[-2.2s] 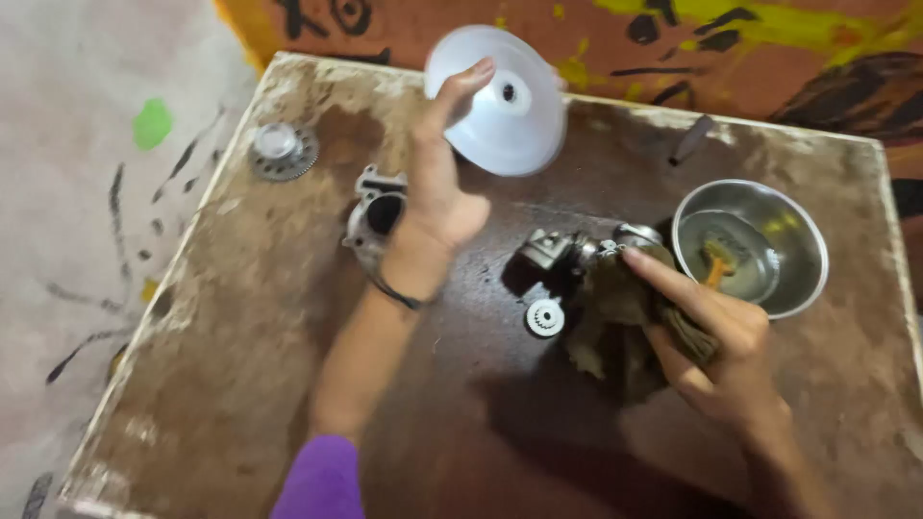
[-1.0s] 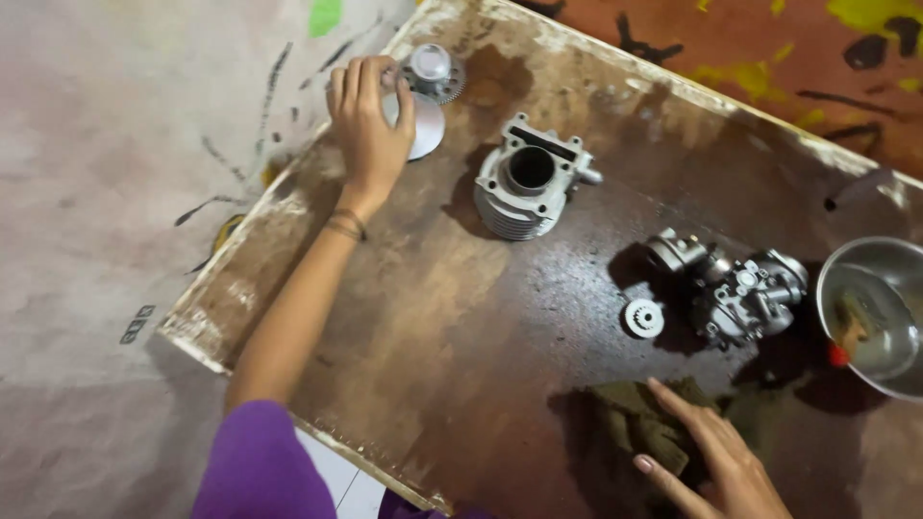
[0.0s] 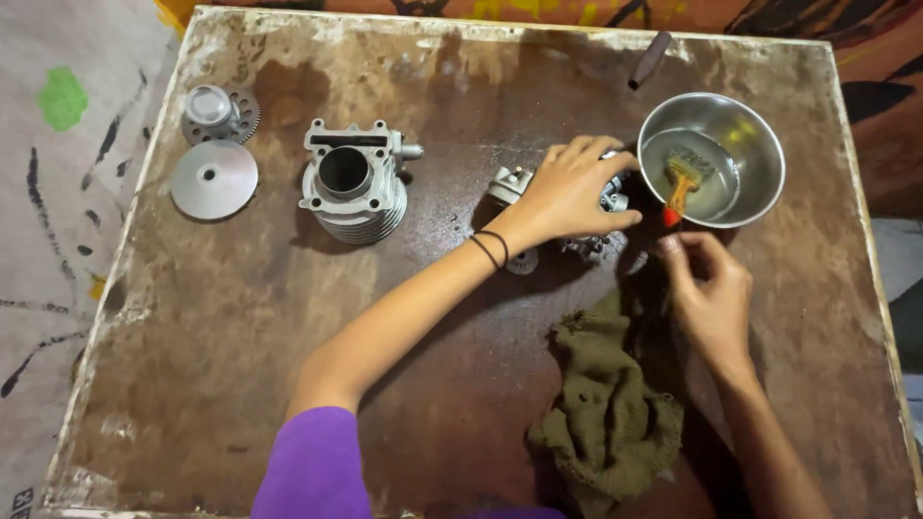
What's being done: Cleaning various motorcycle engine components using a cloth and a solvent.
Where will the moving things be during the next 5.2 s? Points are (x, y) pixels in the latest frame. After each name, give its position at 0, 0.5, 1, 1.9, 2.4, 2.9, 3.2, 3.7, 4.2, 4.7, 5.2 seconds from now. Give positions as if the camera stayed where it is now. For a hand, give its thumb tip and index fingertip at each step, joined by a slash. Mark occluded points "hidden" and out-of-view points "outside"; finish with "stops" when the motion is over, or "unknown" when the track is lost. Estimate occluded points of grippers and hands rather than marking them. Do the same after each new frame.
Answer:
olive green cloth: (609, 407) (609, 407) (609, 407) (609, 407) (609, 407) (608, 399) (653, 394) (631, 413) (695, 311) (688, 288) (640, 178)
metal carburetor: (580, 209) (578, 204) (571, 193) (565, 190) (572, 194) (566, 199) (536, 165) (485, 118) stops
small steel gear: (522, 259) (522, 259) (522, 259) (522, 259) (522, 259) (522, 259) (522, 259) (525, 259) (532, 300) (537, 253) hidden
left hand: (639, 215)/(639, 156) (612, 201)/(622, 163) (593, 185)/(613, 148) (578, 197)/(596, 178) (568, 211)/(589, 197) (567, 255)/(589, 193) (546, 214)/(557, 155) (535, 283)/(547, 230) (538, 323)/(546, 257) (554, 273)/(566, 239) (664, 93)/(652, 105)
right hand: (659, 250)/(669, 243) (638, 298)/(665, 290) (617, 256)/(620, 258) (617, 266)/(632, 269) (609, 246)/(602, 255) (639, 231)/(629, 258) (774, 324)/(751, 332) (624, 458)/(604, 370) (745, 304)/(736, 263) (729, 265)/(759, 202) (635, 195)/(674, 125)

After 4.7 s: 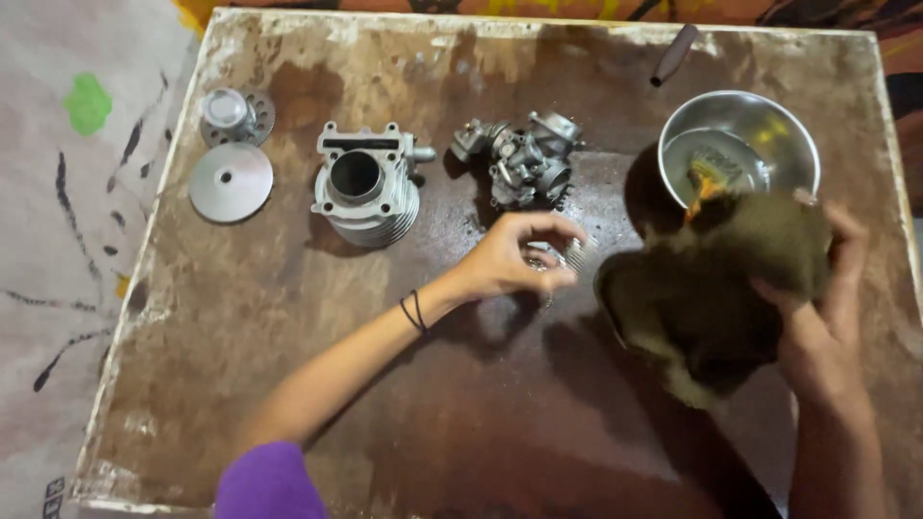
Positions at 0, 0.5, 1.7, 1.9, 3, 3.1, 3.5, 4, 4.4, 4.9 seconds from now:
olive green cloth: (714, 296) (665, 180) (655, 174) (652, 210) (653, 198) (655, 225) (669, 225) (700, 208) (672, 215) (684, 227)
small steel gear: (554, 255) hidden hidden (609, 88) (655, 76) (632, 89) (633, 90) (642, 101) (645, 105) (650, 105)
left hand: (571, 279)/(583, 243) (690, 91)/(677, 104) (627, 10)/(666, 75) (588, 1)/(650, 63) (614, 17)/(676, 63) (593, 1)/(657, 53) (594, 7)/(658, 62) (604, 15)/(661, 83) (610, 29)/(673, 81) (619, 23)/(671, 85)
right hand: (760, 272)/(794, 205) (658, 199)/(700, 125) (649, 210)/(637, 112) (661, 246)/(644, 155) (635, 239)/(633, 160) (653, 249)/(632, 163) (664, 247)/(643, 154) (687, 224)/(703, 109) (654, 238)/(658, 153) (687, 229)/(699, 121)

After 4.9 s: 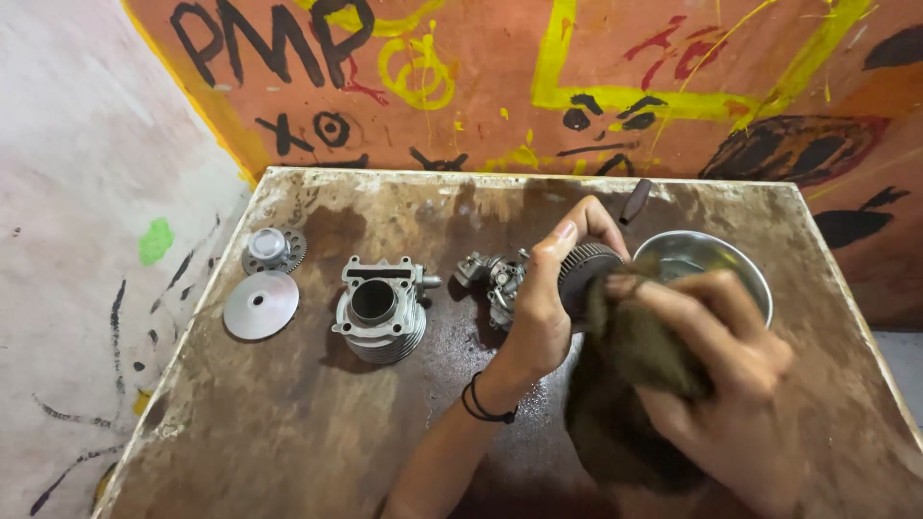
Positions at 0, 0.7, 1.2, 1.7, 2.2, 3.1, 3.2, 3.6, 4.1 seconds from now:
olive green cloth: (637, 360) (624, 375) (632, 335) (636, 344) (670, 298) (630, 343) (647, 329) (640, 344) (647, 323)
small steel gear: (590, 278) (580, 281) (598, 274) (608, 268) (619, 287) (611, 251) (616, 255) (598, 259) (566, 255)
left hand: (565, 226)/(608, 260) (548, 223)/(602, 254) (586, 229)/(623, 262) (589, 233)/(615, 264) (609, 244)/(619, 270) (604, 248)/(620, 236) (612, 273)/(620, 247) (550, 229)/(619, 249) (508, 209)/(584, 237)
right hand: (641, 362)/(629, 286) (636, 406)/(601, 322) (639, 339)/(641, 263) (635, 326)/(664, 282) (654, 277)/(738, 229) (616, 321)/(629, 269) (639, 327)/(642, 274) (621, 352)/(611, 299) (615, 331)/(604, 267)

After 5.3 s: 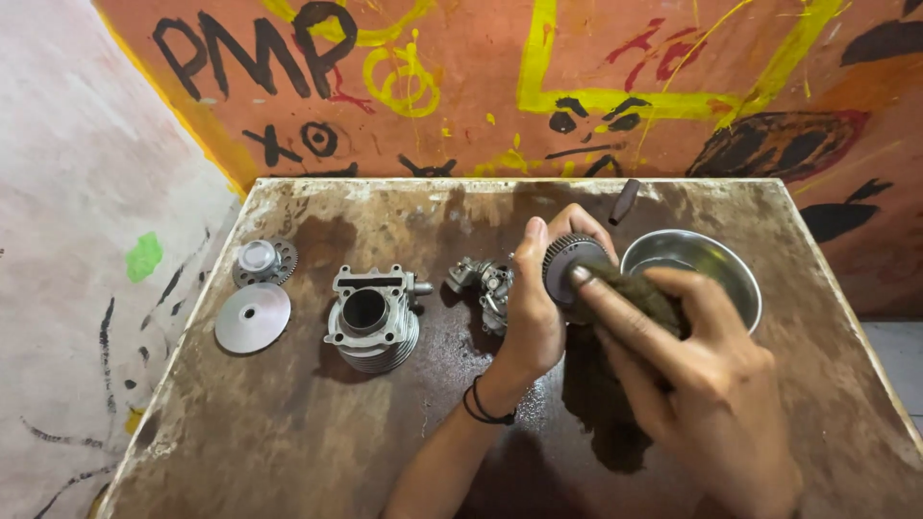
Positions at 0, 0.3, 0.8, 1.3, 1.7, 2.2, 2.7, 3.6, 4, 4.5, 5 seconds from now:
olive green cloth: (627, 332) (636, 333) (622, 365) (608, 340) (572, 294) (586, 275) (592, 256) (578, 292) (602, 270) (579, 286) (575, 295)
small steel gear: (575, 270) (577, 280) (575, 285) (558, 261) (522, 196) (535, 196) (546, 210) (533, 214) (547, 226) stops
left hand: (528, 219)/(595, 260) (544, 231)/(600, 269) (544, 235)/(594, 286) (541, 206)/(580, 259) (503, 148)/(542, 197) (499, 152)/(555, 194) (506, 165)/(563, 202) (491, 172)/(557, 213) (507, 181)/(568, 209) (515, 181)/(568, 232) (522, 201)/(566, 217)
right hand: (611, 338)/(596, 287) (614, 332)/(599, 277) (602, 372)/(584, 302) (587, 307)/(578, 247) (554, 272)/(529, 210) (574, 267)/(553, 203) (579, 245)/(578, 197) (574, 307)/(550, 253) (603, 264)/(592, 209) (580, 302)/(551, 248) (577, 310)/(550, 255)

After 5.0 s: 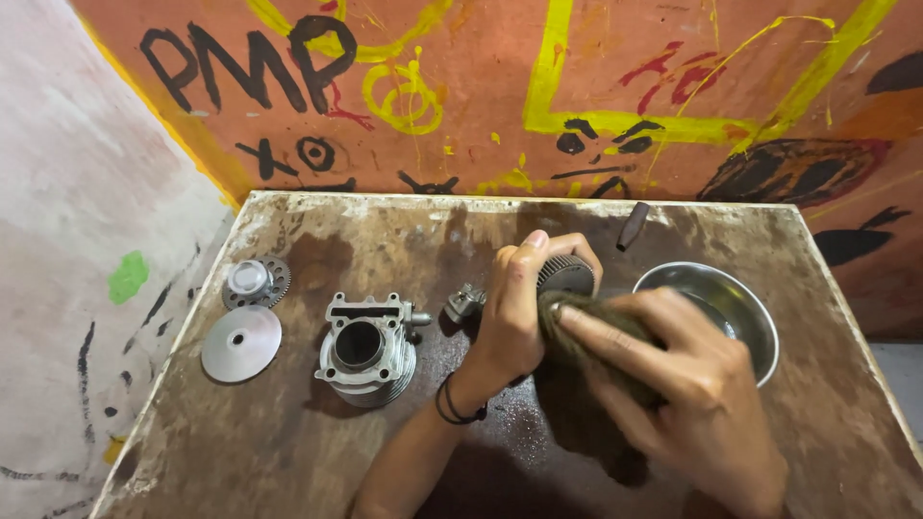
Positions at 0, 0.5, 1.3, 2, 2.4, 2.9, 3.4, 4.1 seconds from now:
olive green cloth: (594, 360) (611, 345) (599, 366) (626, 359) (613, 366) (634, 340) (623, 349) (608, 369)
small steel gear: (565, 281) (560, 286) (576, 278) (556, 278) (572, 288) (571, 298) (572, 304) (579, 292)
left hand: (536, 251)/(583, 267) (519, 232)/(584, 265) (534, 232)/(604, 280) (505, 227)/(581, 269) (538, 232)/(591, 293) (566, 275)/(551, 237) (569, 282)/(565, 249) (545, 251)/(601, 289)
right hand: (596, 375)/(568, 316) (615, 339)/(606, 280) (599, 373)/(581, 311) (616, 351)/(600, 296) (605, 374)/(577, 317) (630, 340)/(621, 287) (621, 350)/(616, 294) (606, 392)/(591, 319)

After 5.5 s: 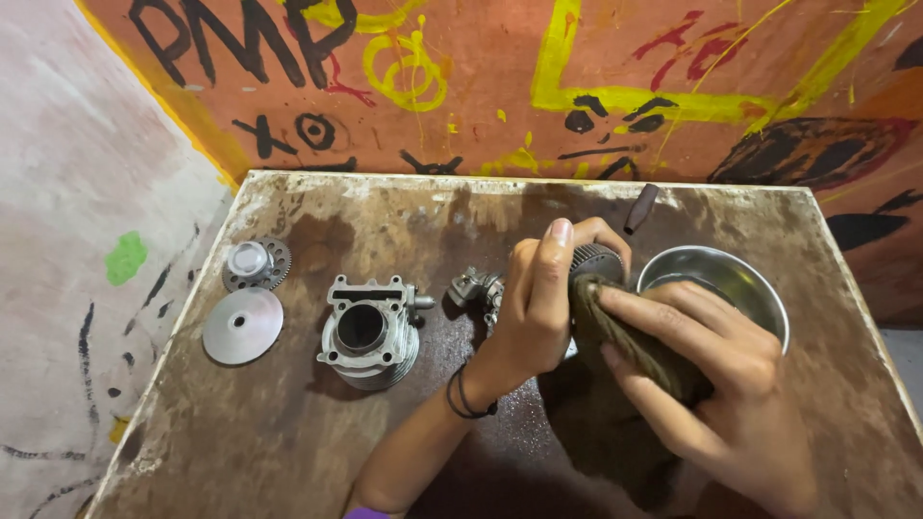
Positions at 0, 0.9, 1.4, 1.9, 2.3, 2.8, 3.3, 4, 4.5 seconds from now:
small steel gear: (594, 274) (595, 281) (600, 279) (572, 270) (571, 270) (575, 274) stops
left hand: (560, 223)/(615, 274) (563, 232)/(617, 265) (568, 231)/(618, 276) (525, 216)/(601, 267) (526, 215)/(603, 264) (530, 218)/(604, 266) (532, 218)/(606, 268) (534, 217)/(608, 270) (536, 211)/(609, 266)
right hand: (620, 368)/(608, 294) (648, 360)/(638, 276) (639, 377)/(620, 298) (634, 392)/(600, 319) (643, 379)/(619, 295) (650, 367)/(632, 285) (646, 377)/(619, 296) (637, 360)/(617, 290) (650, 359)/(631, 285)

